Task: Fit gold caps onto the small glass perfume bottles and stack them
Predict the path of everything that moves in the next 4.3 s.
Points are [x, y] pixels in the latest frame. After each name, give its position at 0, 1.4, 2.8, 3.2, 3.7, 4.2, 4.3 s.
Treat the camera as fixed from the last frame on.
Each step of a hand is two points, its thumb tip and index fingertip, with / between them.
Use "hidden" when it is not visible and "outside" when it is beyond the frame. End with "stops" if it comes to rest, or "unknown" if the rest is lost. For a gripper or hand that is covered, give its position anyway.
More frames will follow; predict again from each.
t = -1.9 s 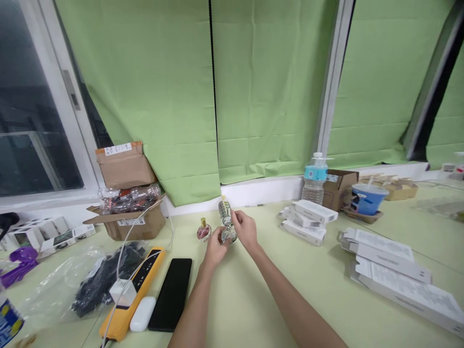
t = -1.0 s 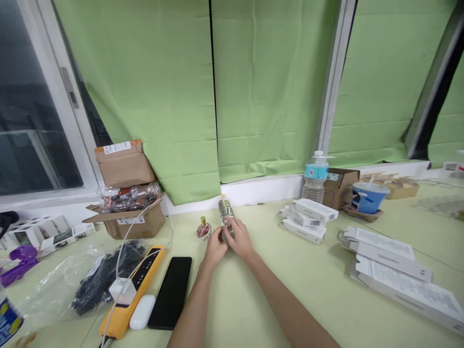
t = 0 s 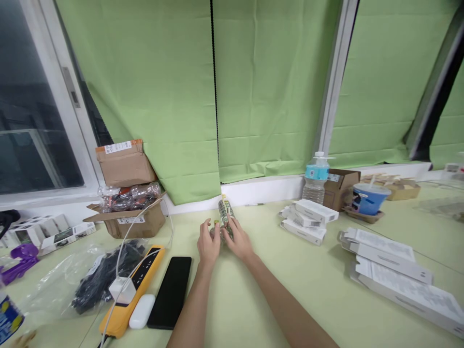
left hand: [218, 227]/[212, 220] [231, 234]/[223, 224] [223, 231]/[219, 230] [221, 228]/[221, 235] [219, 226]/[219, 226] stops
right hand: [226, 230]/[226, 216] [224, 241]/[223, 229] [224, 240]/[230, 230] [226, 237]/[233, 235] [225, 238]/[225, 233] unknown

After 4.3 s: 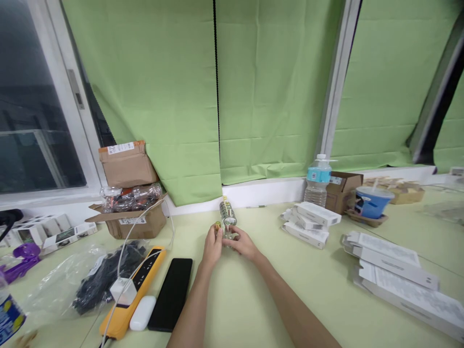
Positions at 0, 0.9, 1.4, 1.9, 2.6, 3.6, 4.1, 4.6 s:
left hand: [222, 230]/[222, 228] [220, 228]/[225, 227] [227, 232]/[226, 226] [231, 237]/[225, 233] [229, 240]/[220, 231] [226, 235]/[222, 228] [234, 242]/[228, 224] [235, 243]/[228, 225]
right hand: [224, 242]/[225, 229] [222, 245]/[223, 232] [223, 245]/[226, 237] [224, 242]/[226, 232] [224, 249]/[226, 224] [224, 231]/[223, 233] [222, 239]/[225, 229] [229, 231]/[226, 230]

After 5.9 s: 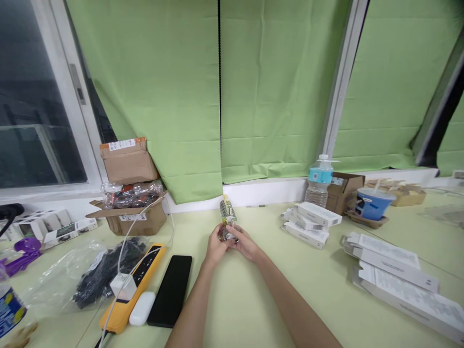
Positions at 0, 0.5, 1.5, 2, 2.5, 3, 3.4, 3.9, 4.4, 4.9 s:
right hand: [229, 228]/[227, 227] [229, 229]/[226, 227] [230, 227]/[228, 226] [228, 228]/[227, 227] [226, 231]/[227, 227] [226, 231]/[226, 227] [227, 229]/[226, 227] [230, 227]/[227, 225] [236, 222]/[231, 222] [233, 224]/[228, 225]

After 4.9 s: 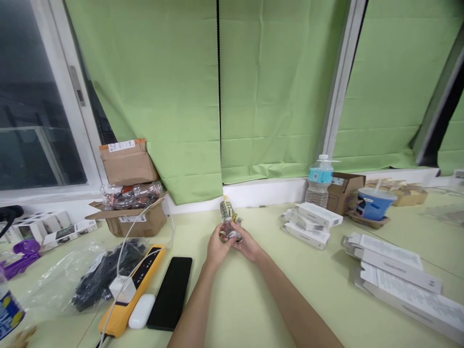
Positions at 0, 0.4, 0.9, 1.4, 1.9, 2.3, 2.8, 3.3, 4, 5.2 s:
right hand: [233, 225]/[228, 226] [226, 233]/[228, 229] [223, 236]/[226, 228] [223, 237]/[226, 229] [223, 237]/[225, 228] [224, 233]/[224, 226] [229, 226]/[224, 228] stops

